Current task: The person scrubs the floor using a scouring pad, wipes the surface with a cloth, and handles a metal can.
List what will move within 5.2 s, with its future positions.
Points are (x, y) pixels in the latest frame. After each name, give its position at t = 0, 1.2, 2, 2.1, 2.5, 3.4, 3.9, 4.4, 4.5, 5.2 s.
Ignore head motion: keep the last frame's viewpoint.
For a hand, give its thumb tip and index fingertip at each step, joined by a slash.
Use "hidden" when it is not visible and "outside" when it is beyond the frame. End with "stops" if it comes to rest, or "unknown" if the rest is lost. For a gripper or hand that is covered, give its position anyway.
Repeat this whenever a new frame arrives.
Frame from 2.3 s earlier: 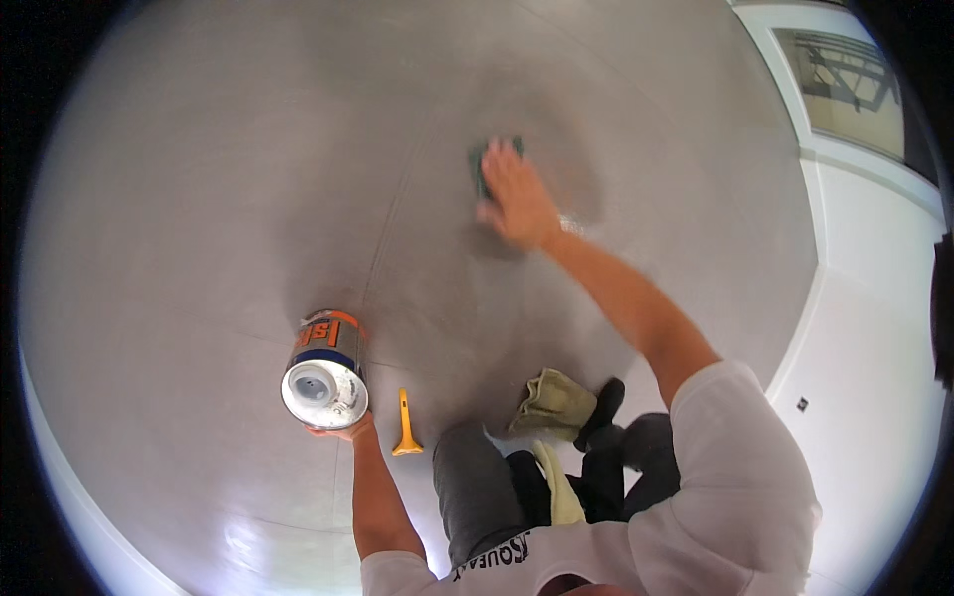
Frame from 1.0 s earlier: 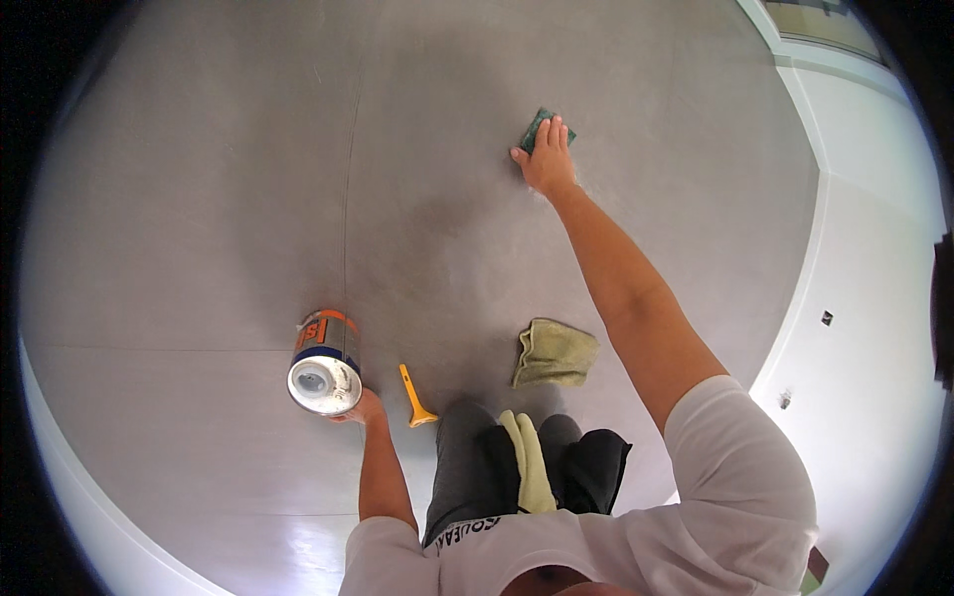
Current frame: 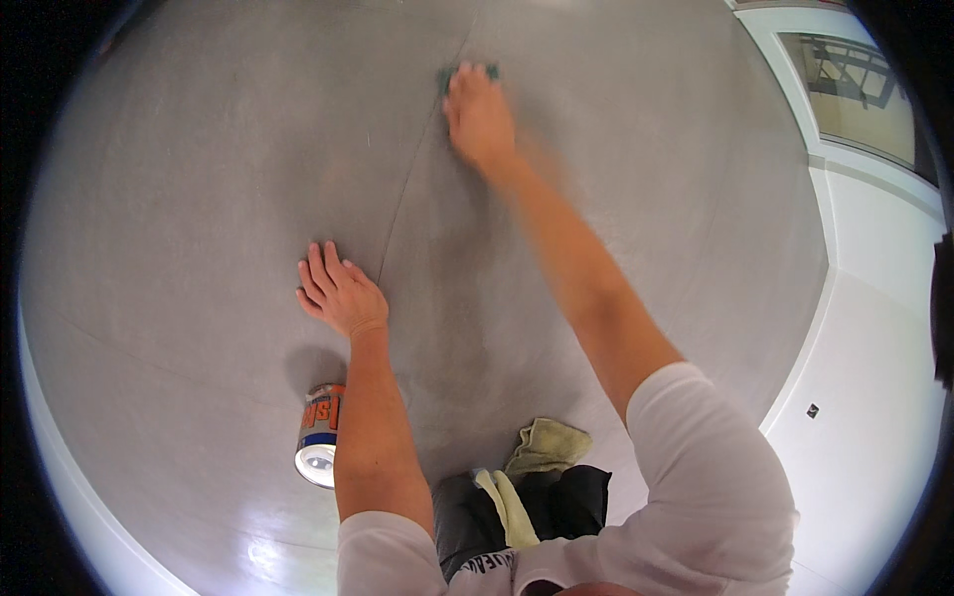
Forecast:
green scouring pad: (468, 82) (572, 102) (677, 197) (613, 185) (647, 179) (656, 186) (625, 256) (652, 224) (710, 209) (571, 126)
left hand: (346, 264)/(329, 244) (334, 271)/(317, 252) (335, 266)/(320, 246) (333, 267)/(318, 247) (335, 261)/(318, 240) (332, 264)/(315, 243) (329, 267)/(314, 246) (323, 267)/(308, 246) (328, 257)/(314, 237) (323, 259)/(305, 238)
right hand: (444, 108)/(454, 81) (550, 117)/(554, 101) (639, 195)/(651, 186) (581, 214)/(593, 195) (622, 195)/(634, 176) (651, 208)/(651, 188) (634, 248)/(631, 229) (657, 234)/(656, 212) (696, 220)/(698, 204) (569, 158)/(564, 128)

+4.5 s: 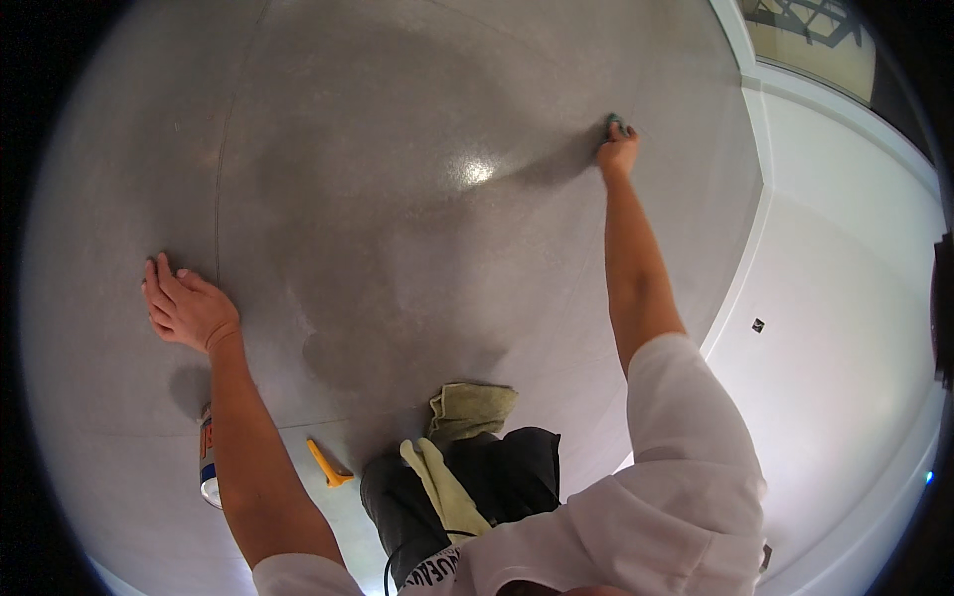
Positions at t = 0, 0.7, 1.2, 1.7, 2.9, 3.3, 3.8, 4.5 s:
green scouring pad: (616, 127) (427, 50) (412, 191) (343, 240) (285, 177) (281, 197) (320, 298) (277, 364)
left hand: (177, 272)/(160, 253) (173, 275)/(153, 257) (180, 273)/(160, 256) (185, 272)/(164, 256) (185, 267)/(164, 253) (175, 253)/(154, 240) (271, 470)/(252, 468) (260, 441)/(237, 444)
right hand: (599, 139)/(601, 122) (428, 88)/(418, 54) (377, 231)/(402, 189) (315, 320)/(330, 263) (267, 242)/(265, 187) (261, 246)/(263, 192) (308, 338)/(308, 295) (278, 400)/(260, 373)

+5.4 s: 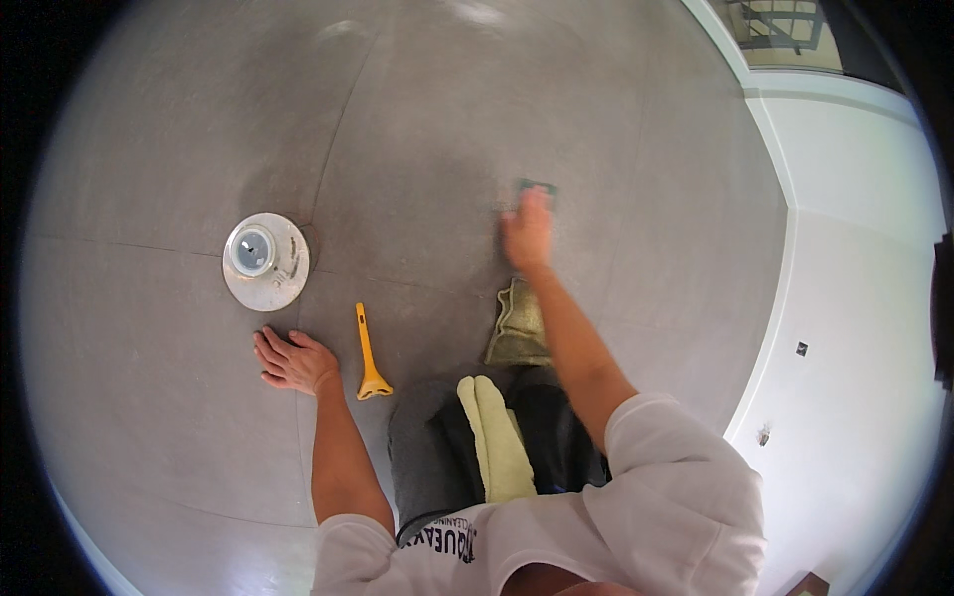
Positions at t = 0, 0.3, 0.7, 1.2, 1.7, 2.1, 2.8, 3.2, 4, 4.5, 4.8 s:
green scouring pad: (535, 198) (476, 178) (577, 187) (577, 188) (511, 188) (559, 171) (531, 183) (529, 213) (543, 191) (599, 196) (610, 193)
right hand: (503, 214)/(526, 189) (445, 202)/(477, 173) (548, 178)/(577, 175) (547, 188)/(573, 175) (500, 218)/(512, 186) (528, 193)/(544, 168) (509, 212)/(526, 182) (513, 235)/(528, 204) (525, 216)/(540, 186) (570, 210)/(588, 187) (575, 203)/(591, 183)

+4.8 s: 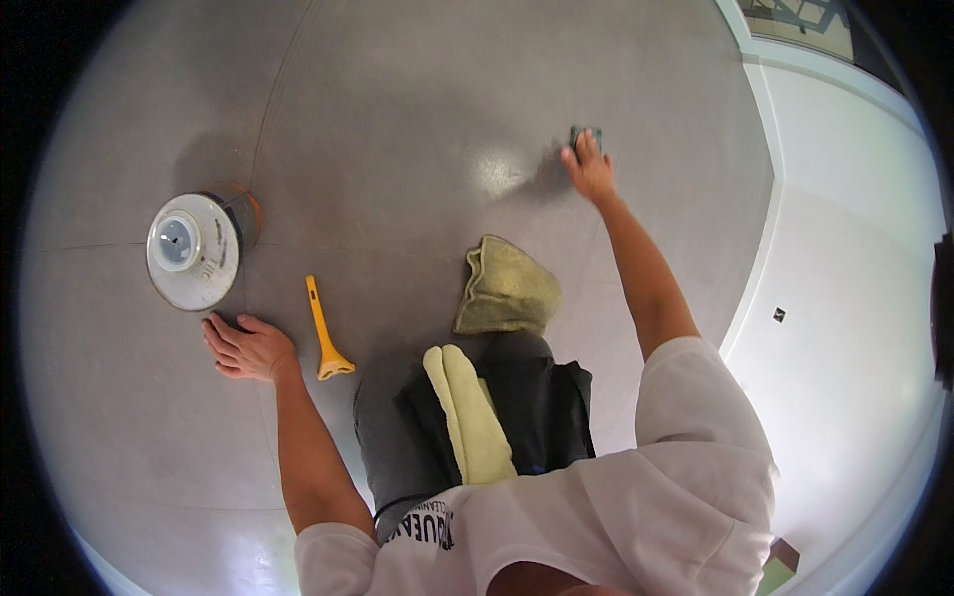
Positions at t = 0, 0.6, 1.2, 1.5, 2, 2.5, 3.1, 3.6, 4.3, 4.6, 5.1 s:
green scouring pad: (586, 143) (555, 156) (561, 149) (566, 155) (570, 134) (541, 213) (555, 194) (602, 106) (414, 172) (558, 126) (488, 142)
olive green cloth: (508, 288) (508, 288) (508, 288) (508, 288) (508, 288) (508, 288) (508, 288) (508, 288) (508, 288) (508, 288) (490, 294)
right hand: (547, 153)/(566, 131) (536, 178)/(550, 152) (539, 171)/(558, 143) (541, 178)/(561, 150) (540, 159)/(561, 132) (515, 237)/(534, 209) (529, 212)/(548, 187) (576, 115)/(590, 96) (412, 230)/(403, 182) (523, 149)/(542, 120) (459, 307)/(463, 267)

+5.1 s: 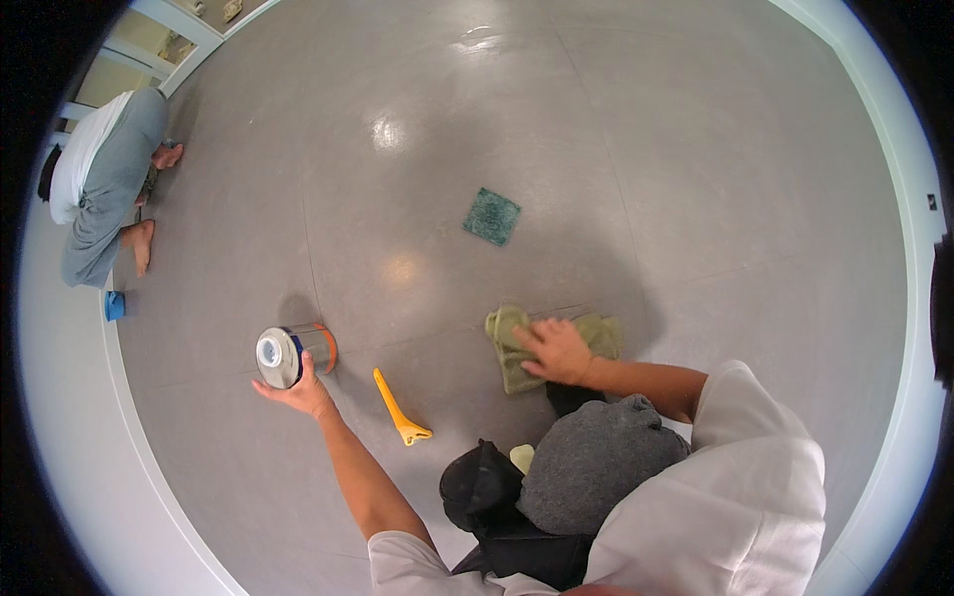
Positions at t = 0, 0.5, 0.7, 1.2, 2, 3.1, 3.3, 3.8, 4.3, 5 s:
green scouring pad: (490, 218) (490, 218) (490, 218) (490, 218) (442, 226) (395, 310) (361, 237) (341, 307) (341, 324) (343, 234)
metal can with orange and blue label: (295, 353) (329, 341) (363, 341) (387, 318) (303, 406) (313, 423) stops
olive green cloth: (549, 349) (519, 380) stops
yellow scraper: (396, 411) (396, 411) (396, 411) (396, 411) (396, 411) (396, 411) (386, 376) (376, 448) stops
left hand: (308, 351)/(253, 378) (354, 354)/(274, 321) (381, 341)/(303, 286) (404, 310)/(342, 238) (317, 405)/(259, 438) (409, 402)/(375, 385) (408, 400)/(386, 378) (419, 412)/(403, 400) (428, 392)/(414, 385) (431, 384)/(416, 376)
right hand: (527, 369)/(517, 330) (399, 371)/(388, 321) (387, 381)/(378, 333) (407, 356)/(405, 313) (431, 256)/(432, 221) (414, 334)/(387, 314) (358, 278)/(347, 247) (352, 325)/(334, 301) (355, 347)/(333, 323) (334, 277)/(327, 247)

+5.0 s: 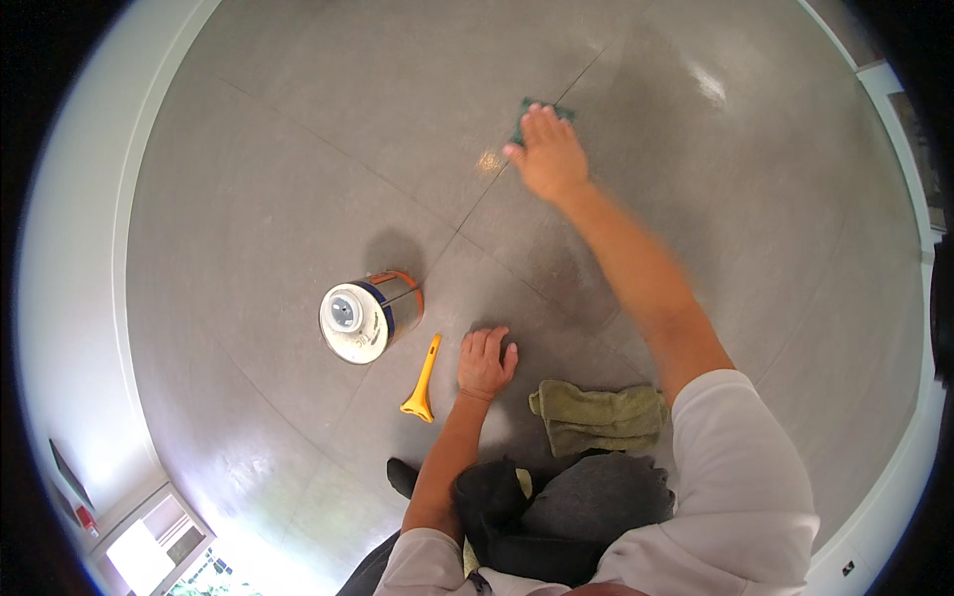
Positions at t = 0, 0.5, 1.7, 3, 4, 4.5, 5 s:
green scouring pad: (543, 124) (465, 188) (511, 137) (518, 146) (485, 203) (469, 215) (451, 216)
right hand: (501, 161)/(516, 123) (459, 226)/(456, 185) (499, 166)/(502, 135) (516, 171)/(513, 161) (489, 250)/(483, 238) (471, 265)/(465, 236) (452, 264)/(444, 232)

